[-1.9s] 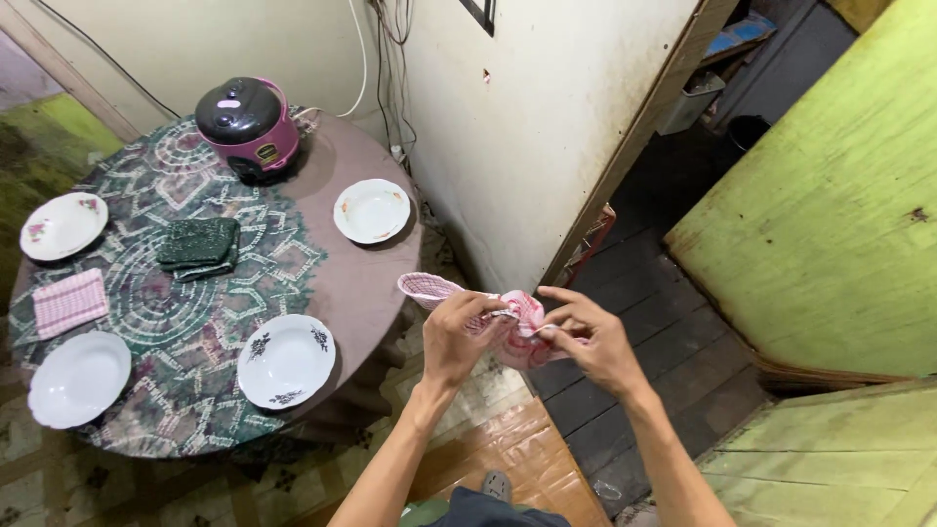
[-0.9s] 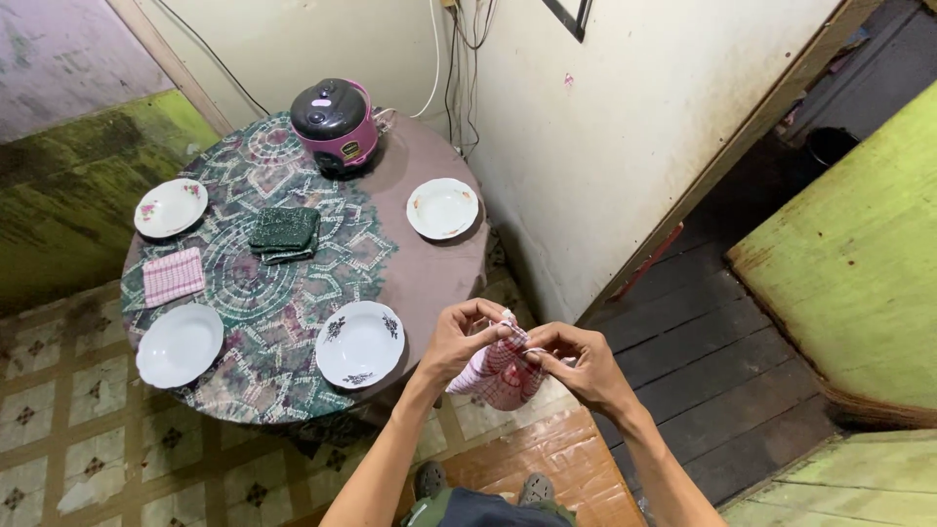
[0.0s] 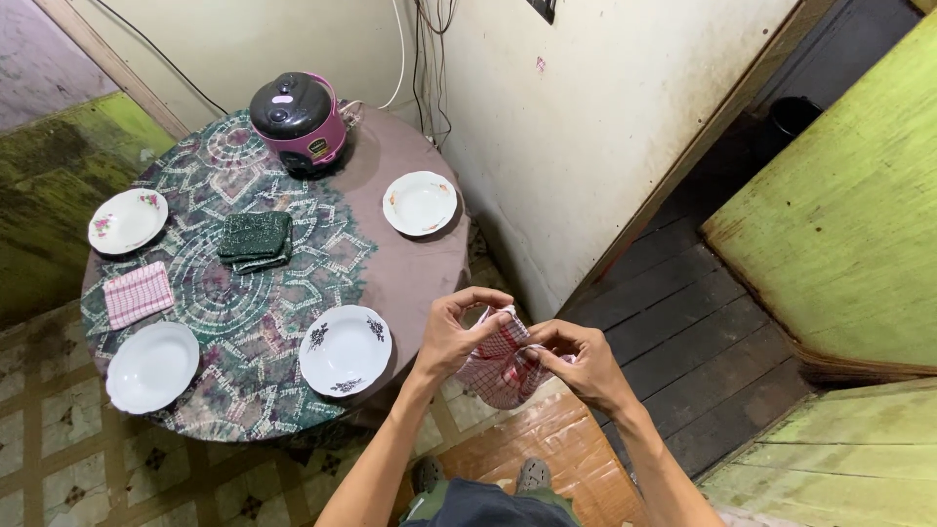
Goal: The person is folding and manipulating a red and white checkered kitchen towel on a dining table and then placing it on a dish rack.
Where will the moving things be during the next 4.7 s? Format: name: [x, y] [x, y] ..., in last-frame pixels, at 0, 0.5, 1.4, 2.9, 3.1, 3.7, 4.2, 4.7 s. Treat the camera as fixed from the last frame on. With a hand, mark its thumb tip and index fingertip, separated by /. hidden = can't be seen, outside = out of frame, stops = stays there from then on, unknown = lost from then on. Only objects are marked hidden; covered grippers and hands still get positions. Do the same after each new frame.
red and white checkered towel: [502, 365] [528, 360] [592, 324] [678, 322] [672, 323] [669, 318] [668, 311] [679, 288]
left hand: [508, 317]/[509, 301] [454, 293]/[456, 284] [431, 250]/[436, 242] [512, 272]/[514, 263] [505, 277]/[505, 268] [491, 280]/[493, 271] [515, 282]/[519, 280] [517, 230]/[518, 226]
right hand: [533, 353]/[527, 347] [620, 306]/[620, 296] [784, 356]/[779, 345] [870, 333]/[865, 322] [863, 329]/[858, 321] [866, 313]/[860, 302] [838, 322]/[831, 315] [870, 279]/[869, 273]

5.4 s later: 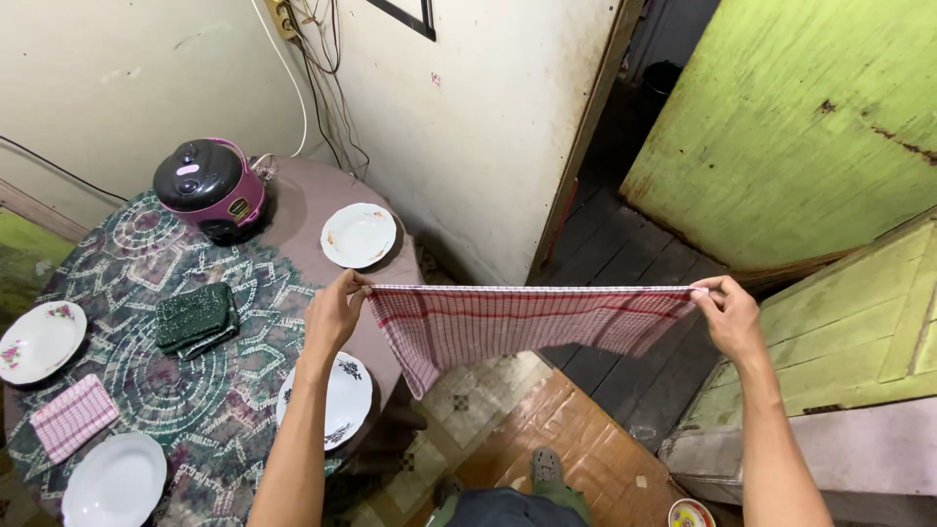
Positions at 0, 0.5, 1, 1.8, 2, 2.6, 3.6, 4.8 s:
red and white checkered towel: [524, 322] [520, 338] [508, 327] [501, 362] [508, 346] [497, 333] [497, 320] [486, 345]
left hand: [369, 290]/[367, 285] [338, 297]/[340, 297] [418, 297]/[416, 296] [503, 317]/[502, 315] [508, 314]/[506, 310] [490, 317]/[487, 307] [430, 312]/[427, 298] [412, 307]/[408, 302]
right hand: [695, 292]/[696, 289] [708, 318]/[704, 314] [609, 312]/[614, 309] [520, 316]/[521, 310] [520, 316]/[521, 311] [522, 326]/[506, 314] [567, 302]/[567, 293] [554, 314]/[560, 297]

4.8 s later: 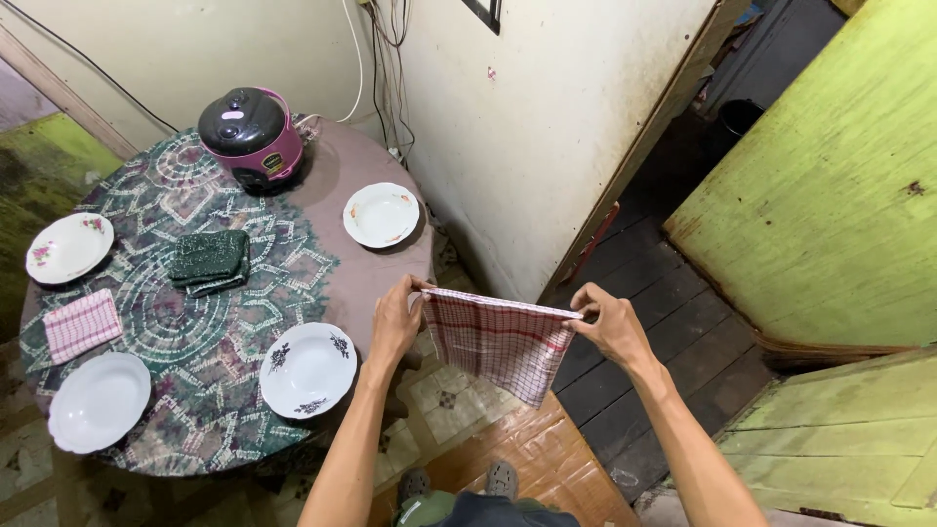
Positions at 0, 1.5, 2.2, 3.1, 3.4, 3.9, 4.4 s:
red and white checkered towel: [495, 341] [218, 398] [236, 464] [181, 423] [175, 425] [194, 427] [217, 425]
left hand: [427, 293]/[424, 288] [126, 398]/[124, 389] [134, 452]/[140, 445] [93, 426]/[84, 422] [91, 430]/[86, 427] [121, 478]/[125, 467] [164, 482]/[168, 482]
right hand: [567, 321]/[575, 306] [307, 351]/[305, 340] [275, 370]/[286, 370] [229, 343]/[233, 343] [229, 351]/[232, 352] [266, 395]/[263, 402] [271, 415]/[276, 411]

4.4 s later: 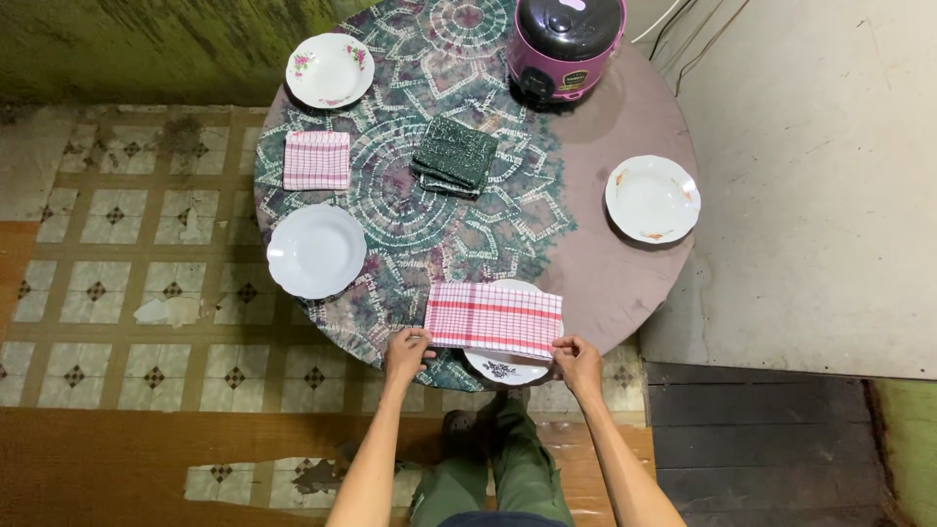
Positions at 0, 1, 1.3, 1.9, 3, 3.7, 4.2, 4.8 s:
red and white checkered towel: [493, 319] [496, 328] [494, 324] [492, 285] [556, 345] [528, 373] [527, 371] [531, 421]
left hand: [428, 336]/[428, 336] [458, 336]/[460, 318] [444, 303]/[461, 275] [440, 264]/[440, 264] [462, 322]/[476, 326] [452, 343]/[438, 345] [440, 328]/[423, 324] [492, 345]/[477, 320]
right hand: [552, 347]/[554, 345] [549, 319]/[553, 314] [540, 308]/[551, 288] [557, 273]/[560, 272] [661, 346]/[646, 349] [596, 391]/[594, 368] [603, 391]/[607, 394] [567, 429]/[565, 427]

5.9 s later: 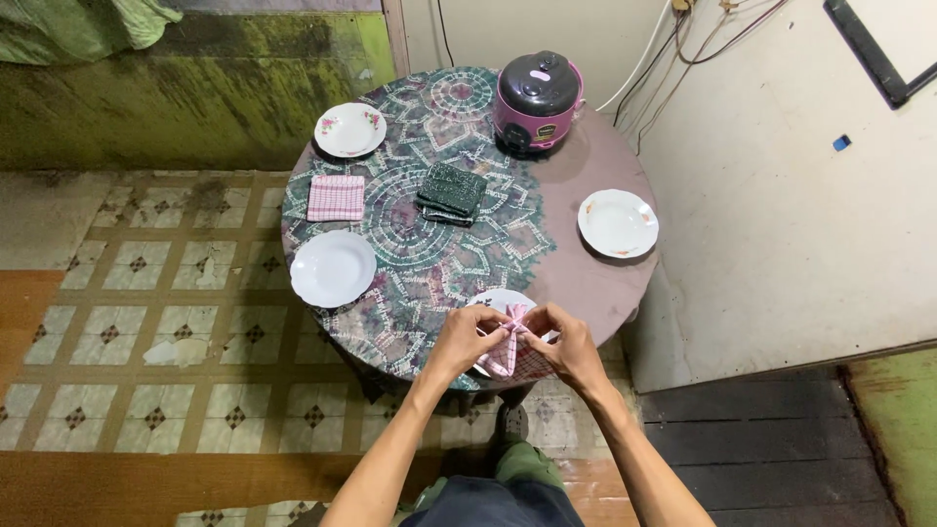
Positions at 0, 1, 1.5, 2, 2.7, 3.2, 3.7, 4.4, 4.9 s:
red and white checkered towel: [507, 344] [550, 341] [549, 342] [530, 333] [506, 352] [517, 316] [507, 311] [518, 323] [459, 385]
left hand: [506, 331]/[508, 321] [532, 347]/[514, 328] [521, 354]/[512, 331] [528, 336]/[514, 299] [513, 318]/[514, 312] [502, 328]/[499, 315] [505, 324]/[482, 303] [507, 317]/[487, 297] [435, 391]/[425, 367]
right hand: [524, 334]/[528, 320] [584, 316]/[584, 310] [580, 315]/[581, 311] [554, 310]/[556, 303] [524, 348]/[519, 321] [542, 298]/[536, 286] [540, 293]/[536, 289] [555, 295]/[545, 294] [488, 373]/[483, 363]

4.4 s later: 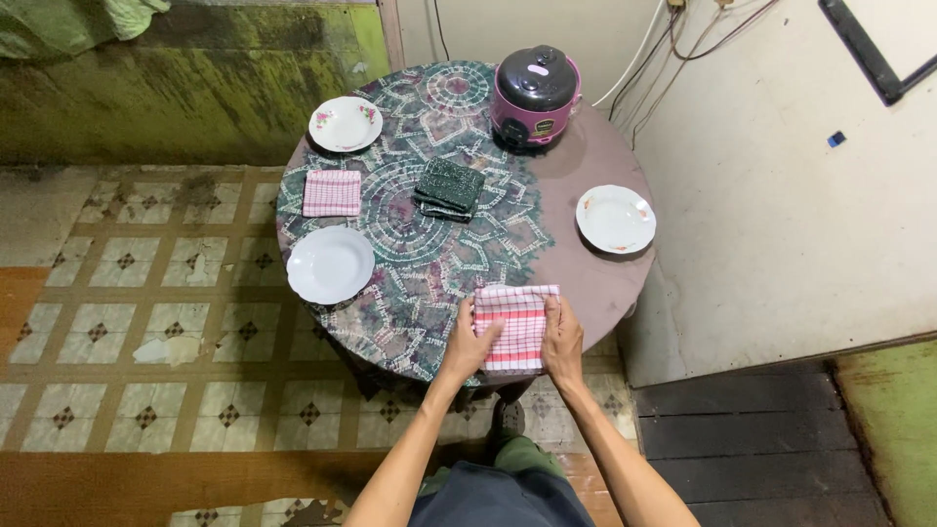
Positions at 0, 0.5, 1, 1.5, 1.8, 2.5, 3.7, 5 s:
red and white checkered towel: [514, 326] [453, 385] [393, 368] [384, 351] [377, 341] [379, 342] [415, 351] hidden
left hand: [503, 320]/[482, 298] [428, 391]/[418, 368] [357, 370]/[359, 340] [349, 358]/[355, 330] [361, 341]/[365, 314] [375, 346]/[377, 313] [416, 332]/[411, 295] outside
right hand: [551, 299]/[541, 296] [481, 373]/[476, 363] [422, 371]/[427, 349] [412, 351]/[419, 341] [389, 344]/[397, 322] [379, 346]/[396, 316] [479, 344]/[505, 316] outside

